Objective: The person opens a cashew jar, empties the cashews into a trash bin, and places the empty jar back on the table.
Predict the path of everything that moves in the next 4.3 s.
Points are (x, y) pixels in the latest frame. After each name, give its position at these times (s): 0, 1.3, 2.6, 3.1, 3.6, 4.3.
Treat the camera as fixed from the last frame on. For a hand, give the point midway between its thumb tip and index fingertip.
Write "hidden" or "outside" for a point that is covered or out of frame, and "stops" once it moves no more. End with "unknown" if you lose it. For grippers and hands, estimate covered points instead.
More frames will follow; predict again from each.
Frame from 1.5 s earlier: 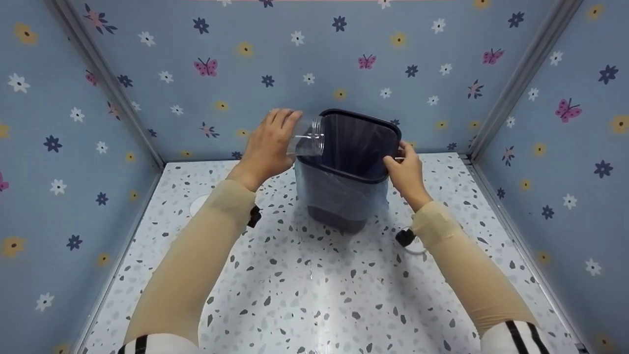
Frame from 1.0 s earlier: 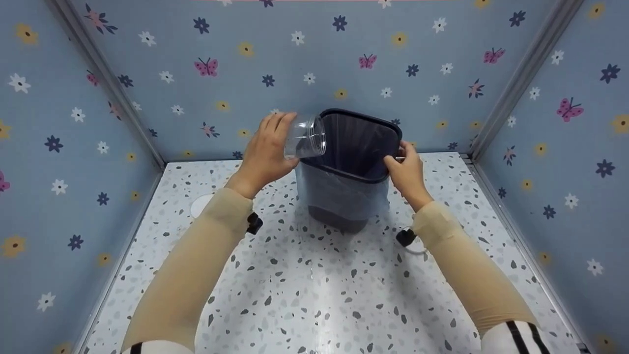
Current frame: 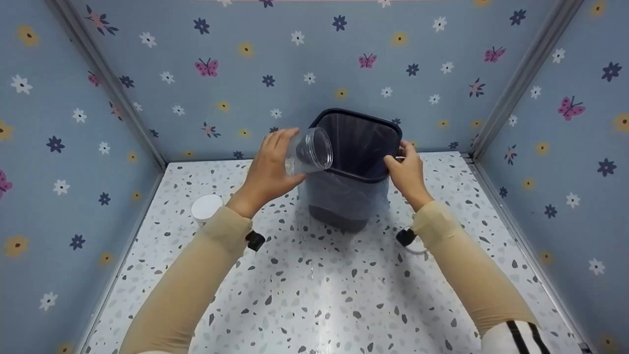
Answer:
empty clear plastic jar: (309, 152) (313, 183) (320, 209) (324, 216) (329, 224) (334, 236)
left hand: (296, 148) (301, 178) (309, 205) (313, 212) (318, 220) (323, 231)

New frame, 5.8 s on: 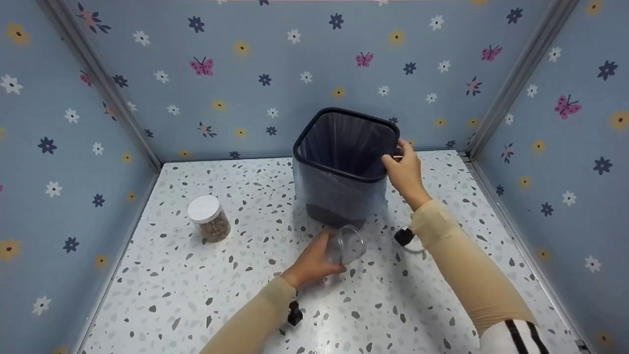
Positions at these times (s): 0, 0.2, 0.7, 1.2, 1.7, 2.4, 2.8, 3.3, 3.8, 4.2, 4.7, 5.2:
empty clear plastic jar: (344, 247) (344, 247) (344, 247) (339, 245) (334, 249) (330, 250) stops
left hand: (336, 245) (336, 245) (336, 245) (332, 246) (329, 249) (325, 248) (325, 248) (318, 249) (312, 250) (308, 251) (302, 250) (293, 246)

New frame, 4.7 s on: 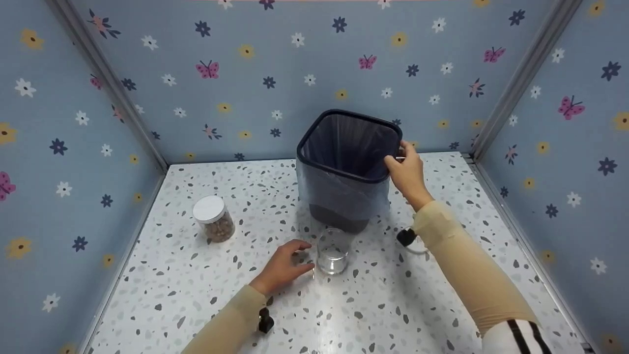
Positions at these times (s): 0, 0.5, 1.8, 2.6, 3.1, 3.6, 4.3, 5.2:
left hand: (305, 251) (297, 247) (262, 243) (239, 237) (225, 228) (213, 222) (204, 215) (201, 208)

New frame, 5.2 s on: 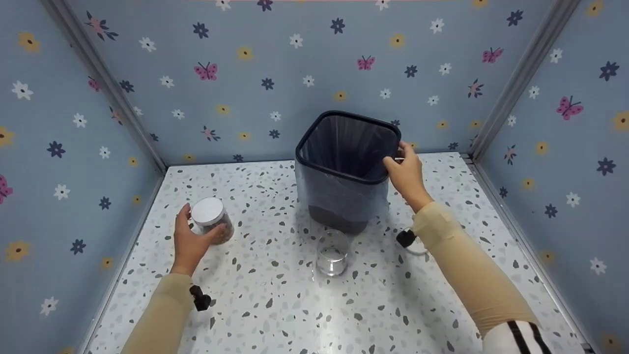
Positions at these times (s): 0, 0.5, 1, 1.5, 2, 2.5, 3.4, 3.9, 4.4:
white-lidded jar of nuts: (212, 221) (211, 221) (212, 221) (213, 221) (212, 221) (212, 221) (214, 220) (221, 221) (231, 221)
left hand: (199, 210) (198, 207) (200, 207) (202, 207) (203, 208) (203, 207) (206, 207) (214, 208) (223, 208)

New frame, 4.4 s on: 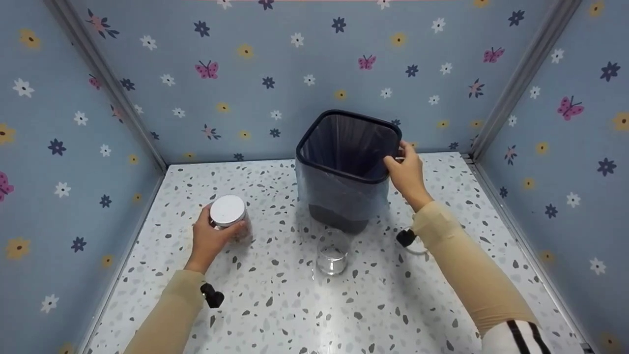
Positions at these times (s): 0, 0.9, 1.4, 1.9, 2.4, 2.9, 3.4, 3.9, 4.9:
white-lidded jar of nuts: (231, 219) (248, 223) (254, 224) (259, 224) (258, 224) (262, 223) (268, 222) (273, 222) (281, 225)
left hand: (224, 207) (243, 211) (249, 212) (254, 212) (254, 212) (258, 212) (265, 211) (270, 210) (279, 212)
right hand: (386, 144) (387, 145) (386, 143) (386, 141) (390, 146) (392, 154) (391, 164) (385, 178) (363, 198)

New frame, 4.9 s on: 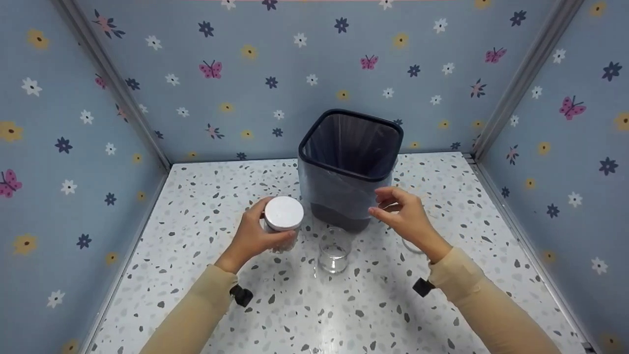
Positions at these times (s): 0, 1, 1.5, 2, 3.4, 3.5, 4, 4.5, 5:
white-lidded jar of nuts: (283, 223) (295, 231) (298, 233) (301, 235) (308, 232) stops
left hand: (281, 210) (293, 221) (293, 223) (297, 224) (296, 233) stops
right hand: (365, 197) (328, 219) (316, 222) stops

